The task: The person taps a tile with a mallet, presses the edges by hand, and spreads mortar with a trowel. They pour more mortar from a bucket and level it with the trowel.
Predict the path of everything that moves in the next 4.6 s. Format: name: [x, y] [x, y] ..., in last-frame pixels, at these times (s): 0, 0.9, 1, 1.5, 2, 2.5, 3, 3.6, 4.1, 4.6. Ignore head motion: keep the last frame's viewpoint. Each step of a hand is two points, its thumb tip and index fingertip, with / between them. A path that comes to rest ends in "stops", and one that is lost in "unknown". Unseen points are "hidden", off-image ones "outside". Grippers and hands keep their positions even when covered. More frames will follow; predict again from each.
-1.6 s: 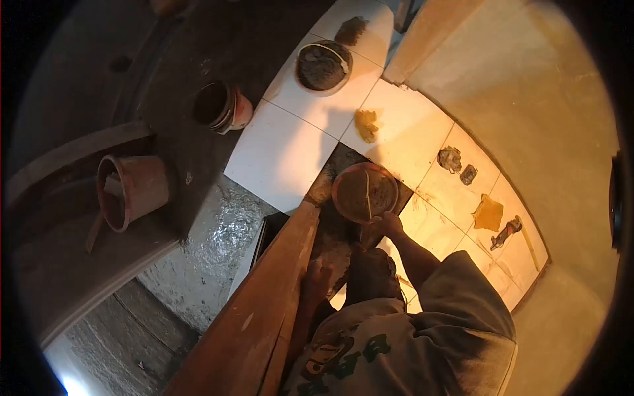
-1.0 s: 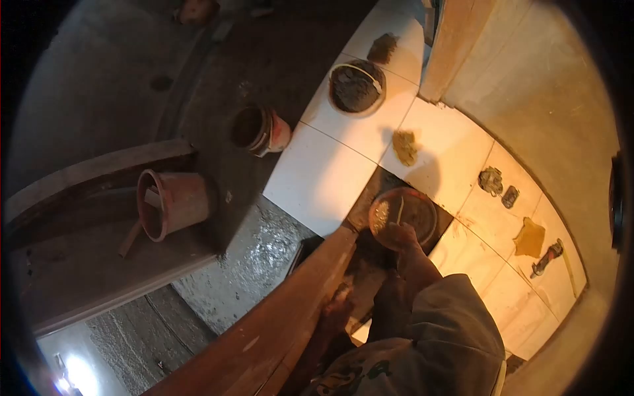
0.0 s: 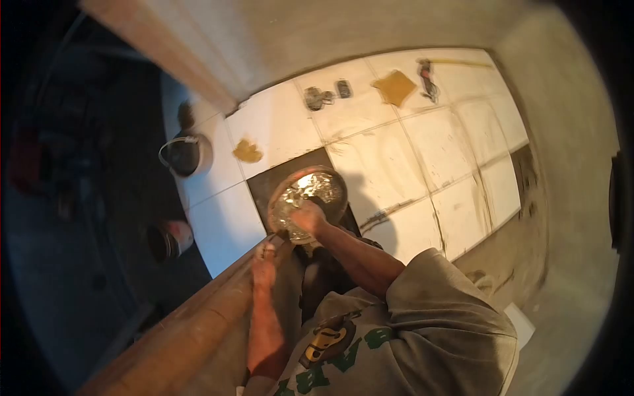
orange bucket with yellow handle: [308, 203] [446, 309] [457, 311] [502, 341] [519, 356] [518, 348] [542, 314] [564, 260] [560, 235] [557, 230]
left hand: [270, 246]/[270, 244] [369, 265]/[362, 260] [381, 267]/[376, 265] [511, 323]/[509, 315] [529, 306]/[525, 301] [554, 306]/[551, 300] [552, 270]/[549, 268] [565, 236]/[561, 234] [559, 254]/[555, 255] [567, 230]/[564, 230]
right hand: [285, 211]/[296, 212] [433, 305]/[433, 300] [451, 308]/[446, 307] [498, 341]/[491, 341] [516, 365]/[513, 365] [513, 360]/[512, 361] [539, 323]/[538, 320] [562, 268]/[561, 265] [558, 241]/[558, 243] [555, 237]/[553, 239]

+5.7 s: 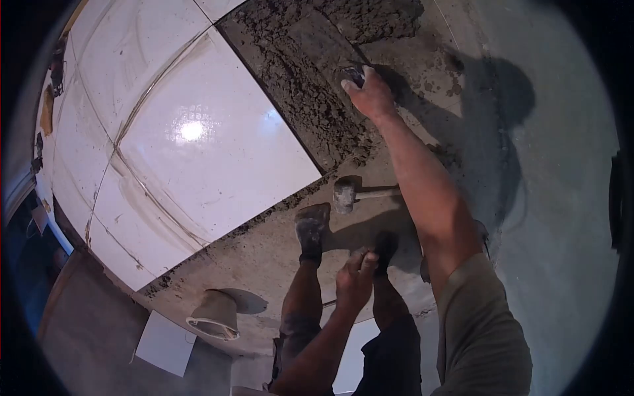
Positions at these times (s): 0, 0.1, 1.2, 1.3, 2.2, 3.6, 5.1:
long rectangular float trowel: [334, 56] [334, 55] [399, 11] [428, 20] [403, 36] [333, 50] [311, 76]
left hand: [373, 256]/[370, 251] [376, 259]/[370, 252] [380, 138]/[356, 114] [371, 143]/[349, 117] [382, 162]/[366, 132] [360, 167]/[343, 138] [367, 192]/[361, 167]
right hand: [346, 82]/[366, 68] [345, 83]/[363, 71] [382, 3]/[389, 12] [407, 14]/[414, 20] [399, 41]/[403, 46] [330, 72]/[349, 65] [308, 75]/[327, 87]

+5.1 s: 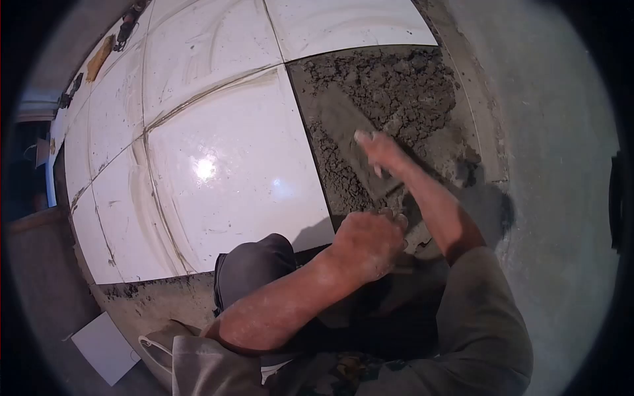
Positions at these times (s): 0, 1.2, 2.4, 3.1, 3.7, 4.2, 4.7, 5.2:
long rectangular float trowel: [359, 139] [488, 384] [380, 346] stops
small square-bladed trowel: hidden hidden [464, 269] outside [396, 394] [396, 394] [396, 394] hidden
mallet with wooden handle: [370, 268] [370, 268] [370, 268] [389, 264] [403, 260] [464, 359] [389, 375] hidden
left hand: [398, 247]/[396, 223] [458, 272]/[455, 252] [474, 281]/[466, 272] [450, 330]/[446, 316] [397, 276]/[400, 263] [467, 381]/[479, 381] [452, 385]/[457, 370] [476, 393]/[468, 386]
right hand: [357, 137]/[368, 154] [477, 393]/[467, 393] [407, 380]/[400, 378] outside [424, 394]/outside [456, 390]/[454, 393] [384, 374]/[380, 372] [446, 369]/[442, 357]

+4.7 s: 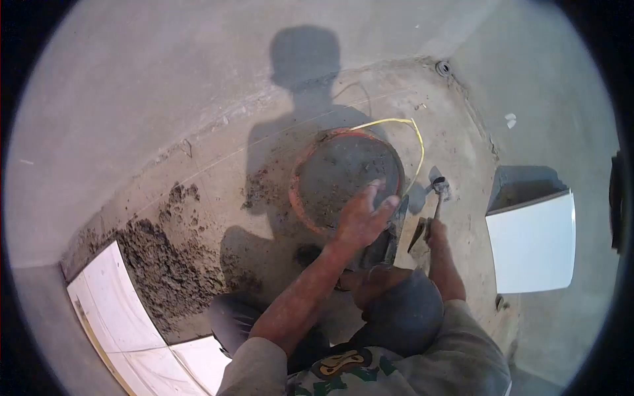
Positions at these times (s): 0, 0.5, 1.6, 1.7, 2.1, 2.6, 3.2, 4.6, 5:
orange bucket with yellow handle: [346, 181] [346, 181] [215, 216] [193, 220] [155, 248] [161, 251] [187, 237] [134, 254] [68, 234]
mallet with wooden handle: [439, 198] hidden [428, 190] [428, 190] [428, 190] [428, 190] [428, 190] [428, 190] hidden
left hand: [392, 197]/[375, 179] [420, 126]/[415, 136] [145, 165]/[162, 194] [127, 192]/[142, 211] [120, 297]/[126, 297] [156, 276]/[153, 284] [149, 280]/[158, 289] [113, 323]/[131, 324] [54, 337]/[63, 329]
right hand: [429, 217]/[426, 223] [412, 145]/[396, 153] [276, 161]/[282, 179] [235, 182]/[242, 191] [136, 305]/[144, 303] [181, 171]/[192, 175] [177, 190]/[181, 203] [88, 199]/[115, 197] [33, 161]/[51, 179]

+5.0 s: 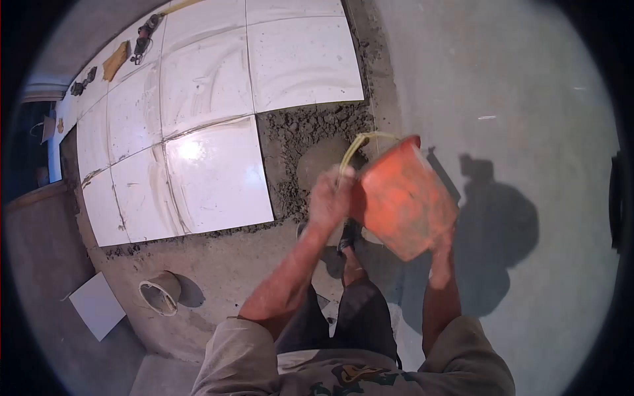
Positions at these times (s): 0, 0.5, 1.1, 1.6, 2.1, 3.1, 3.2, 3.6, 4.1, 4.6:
orange bucket with yellow handle: [401, 198] [378, 273] [211, 387] [142, 376] [141, 366] [226, 335] [233, 328] [309, 309] [330, 247] [330, 248]
left hand: [350, 172]/[349, 177] [389, 367]/[386, 352] [208, 395]/[212, 381] [150, 385]/[154, 376] [163, 347]/[169, 342] [225, 345]/[235, 341] [232, 340]/[240, 337] [219, 312]/[220, 304] [273, 295]/[268, 289] [274, 284]/[268, 282]
right hand: [462, 205]/[440, 200] [445, 269]/[421, 268] [294, 335]/[301, 315] [170, 382]/[165, 371] [145, 373]/[152, 370] [260, 354]/[255, 345] [264, 349]/[262, 340] [353, 316]/[352, 311] [355, 251]/[355, 251] [363, 251]/[356, 252]

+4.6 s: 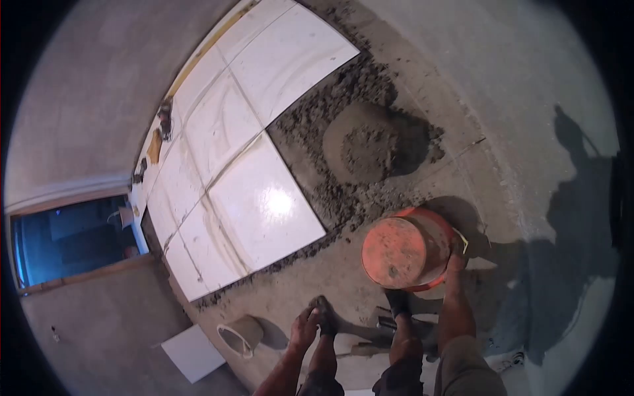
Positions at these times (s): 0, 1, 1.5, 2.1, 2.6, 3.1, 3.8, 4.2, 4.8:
orange bucket with yellow handle: [408, 249] [179, 377] [152, 359] [149, 354] [147, 370] [132, 350] [105, 301] [90, 271] [95, 233]
left hand: [315, 313]/[315, 311] [225, 391]/[232, 386] outside outside outside [172, 381]/[175, 380] [120, 318]/[123, 318] [99, 278]/[103, 276] [94, 258]/[97, 258]
right hand: [456, 240]/[448, 246] [120, 339]/[133, 345] [126, 345]/[127, 338] [128, 345]/[139, 345] [120, 361]/[131, 363] [114, 338]/[123, 341] [93, 293]/[100, 295] [85, 263]/[89, 266] [93, 232]/[97, 234]

